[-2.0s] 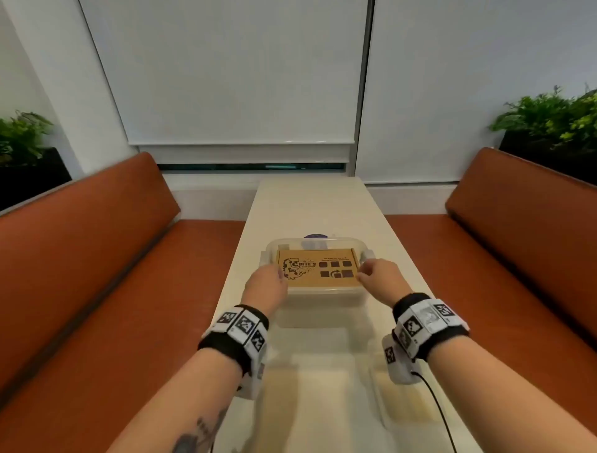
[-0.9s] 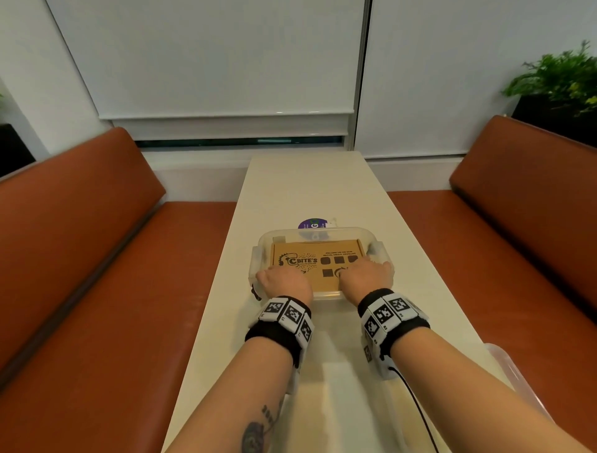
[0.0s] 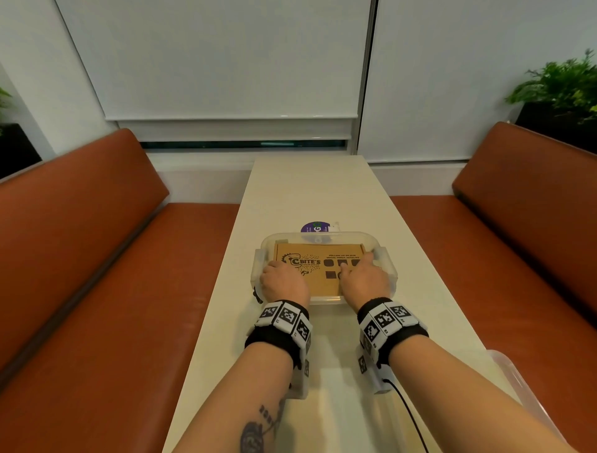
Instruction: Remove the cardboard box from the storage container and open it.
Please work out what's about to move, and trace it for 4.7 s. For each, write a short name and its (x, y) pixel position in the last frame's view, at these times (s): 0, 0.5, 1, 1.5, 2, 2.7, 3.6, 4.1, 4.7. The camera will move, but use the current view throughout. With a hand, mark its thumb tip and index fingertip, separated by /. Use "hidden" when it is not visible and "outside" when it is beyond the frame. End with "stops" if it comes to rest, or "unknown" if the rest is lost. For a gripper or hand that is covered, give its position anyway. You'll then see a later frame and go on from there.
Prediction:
brown cardboard box: (320, 268) (320, 263) (320, 249) (298, 303) (295, 410) (293, 436) (294, 434) (290, 438) (301, 440)
left hand: (285, 271)/(274, 267) (280, 257)/(273, 257) (275, 240)/(270, 240) (233, 291)/(225, 283) (229, 402)/(219, 380) (217, 432)/(226, 429) (220, 430)/(231, 429) (222, 442)/(235, 420) outside/(232, 437)
right hand: (347, 261)/(365, 258) (351, 247)/(370, 249) (353, 231)/(372, 233) (337, 281)/(363, 273) (326, 409)/(353, 399) outside/(308, 426) outside/(279, 437) (310, 359)/(294, 341) (320, 297)/(299, 283)

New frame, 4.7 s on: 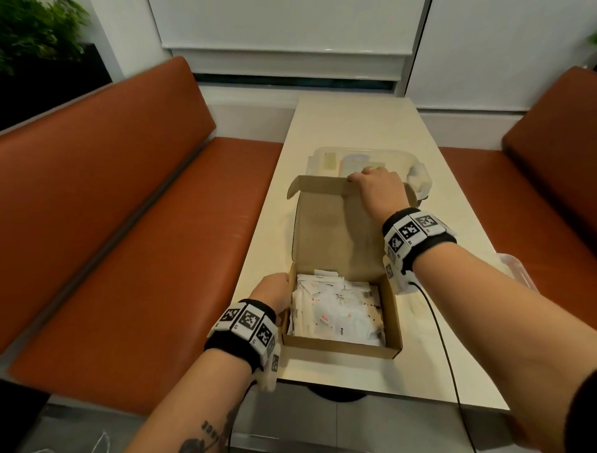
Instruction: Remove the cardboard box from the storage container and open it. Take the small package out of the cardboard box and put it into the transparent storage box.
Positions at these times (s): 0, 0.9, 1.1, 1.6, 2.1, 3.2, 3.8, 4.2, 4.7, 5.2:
bunch of small white packets: hidden hidden hidden hidden (330, 313) (346, 261) (371, 262) (365, 257) (368, 254) (370, 251)
long white stick packet: hidden hidden hidden hidden hidden (327, 242) (322, 246) (349, 235) (355, 233) (357, 232)
left hand: (282, 292)/(287, 282) (285, 288)/(289, 291) (286, 289)/(290, 292) (284, 286)/(287, 289) (285, 287)/(287, 287) (320, 233)/(321, 239) (324, 237)/(331, 242) (361, 239)/(364, 236) (370, 240)/(367, 237) (383, 240)/(378, 235)
right hand: (367, 184)/(349, 175) (349, 235)/(352, 239) (331, 313)/(335, 296) (332, 339)/(336, 308) (338, 339)/(334, 318) (346, 260)/(351, 260) (371, 255)/(370, 257) (371, 245)/(360, 247) (373, 243)/(362, 242) (375, 239)/(361, 239)

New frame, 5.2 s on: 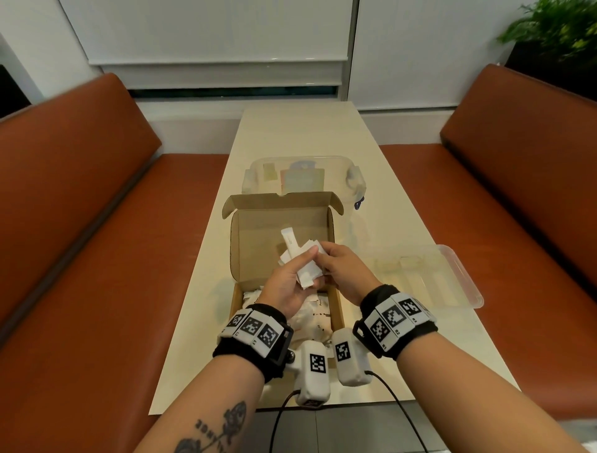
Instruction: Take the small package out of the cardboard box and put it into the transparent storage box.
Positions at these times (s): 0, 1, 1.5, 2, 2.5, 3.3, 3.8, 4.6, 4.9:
bunch of small white packets: (306, 262) (308, 269) (307, 274) (308, 272) (301, 260) (334, 262) (353, 279) (356, 280) (357, 284)
long white stick packet: (292, 244) (299, 248) (308, 253) (325, 266) (356, 264) (378, 272) (370, 278) hidden hidden
left hand: (316, 250)/(315, 244) (307, 244)/(322, 243) (314, 248)/(321, 248) (319, 253)/(320, 255) (313, 250)/(313, 248) (347, 259)/(347, 262) (357, 280)/(347, 285) (353, 284)/(346, 290) (351, 284)/(346, 290)
right hand: (309, 250)/(296, 251) (310, 271)/(307, 251) (315, 270)/(315, 253) (326, 265)/(327, 265) (356, 257)/(360, 248) (370, 257)/(377, 251) (375, 276)/(371, 271) (365, 289)/(360, 277) (364, 299)/(359, 282)

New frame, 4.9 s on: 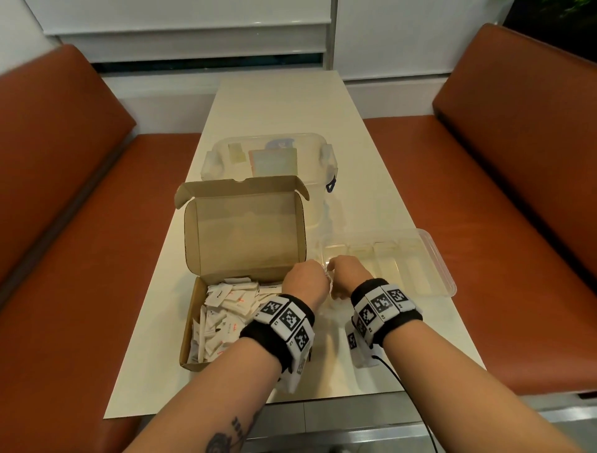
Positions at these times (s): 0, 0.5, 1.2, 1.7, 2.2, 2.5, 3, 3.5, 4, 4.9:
brown cardboard box: (246, 278) (246, 278) (243, 278) (217, 275) (210, 276) stops
bunch of small white packets: (326, 273) (316, 264) (304, 266) (279, 263) (282, 265) (312, 266) (319, 268) (325, 265) (324, 260) (313, 247)
small white sachet: hidden hidden hidden hidden hidden hidden hidden hidden (331, 255) (383, 237)
left hand: (320, 274)/(316, 280) (318, 265)/(315, 275) (303, 263)/(305, 259) (275, 261)/(280, 262) (281, 263)/(284, 262) (318, 247)/(319, 252) (315, 238)/(331, 249) (331, 244)/(334, 250) (333, 240)/(332, 248) (321, 247)/(318, 253)
right hand: (335, 288)/(331, 269) (337, 256)/(331, 258) (306, 310)/(308, 307) (282, 306)/(282, 302) (291, 299)/(286, 281) (334, 256)/(322, 254) (322, 264)/(325, 253) (329, 255)/(342, 257) (337, 246)/(337, 249) (385, 233)/(387, 235)

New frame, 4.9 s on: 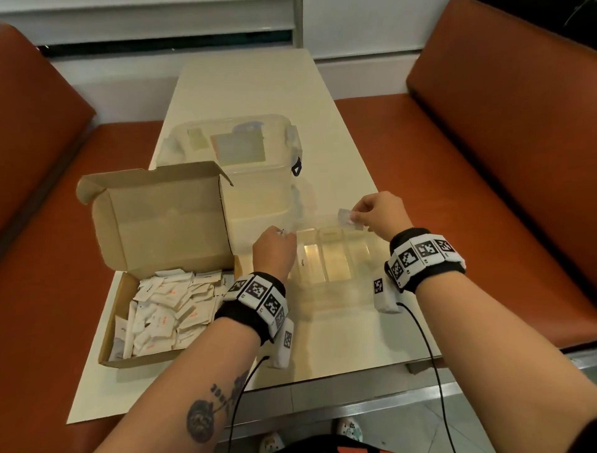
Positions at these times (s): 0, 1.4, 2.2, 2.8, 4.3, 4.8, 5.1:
bunch of small white packets: (281, 234) hidden hidden hidden hidden (274, 221) (284, 227)
small white sachet: (350, 219) hidden hidden (342, 247) stops
left hand: (288, 232)/(287, 239) (272, 252)/(275, 249) (271, 252)/(275, 249) (271, 251)/(277, 250) (272, 257)/(273, 254) (289, 232)/(276, 219) (310, 234)/(303, 225)
right hand: (352, 214)/(354, 217) (354, 235)/(352, 233) (355, 227)/(352, 229) (354, 232)/(352, 235) (345, 245)/(339, 243) (300, 222)/(297, 225) (292, 225)/(296, 221)

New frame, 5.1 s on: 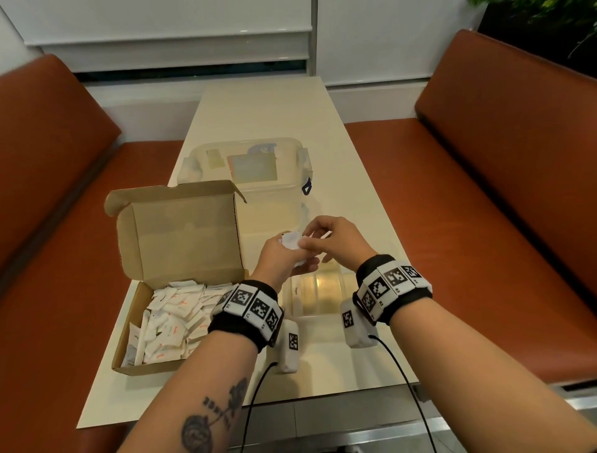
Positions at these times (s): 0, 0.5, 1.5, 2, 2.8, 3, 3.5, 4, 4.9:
bunch of small white packets: (293, 243) (296, 247) (297, 243) (291, 251) (288, 253) (288, 253) (289, 253) (289, 250) (284, 255)
small white sachet: hidden (311, 241) (310, 238) (317, 248) hidden hidden hidden (326, 268) (326, 268)
left hand: (318, 251)/(312, 242) (303, 240)/(300, 234) (300, 247)/(292, 233) (298, 253)/(295, 250) (294, 253)/(284, 248) (294, 254)/(291, 252) (296, 255)/(285, 249) (297, 252)/(289, 248) (294, 260)/(296, 259)
right hand: (301, 241)/(305, 238) (315, 235)/(314, 232) (314, 240)/(323, 242) (316, 246)/(322, 242) (321, 256)/(318, 258) (323, 254)/(322, 257) (322, 250)/(320, 254) (310, 245)/(302, 240) (334, 247)/(330, 250)

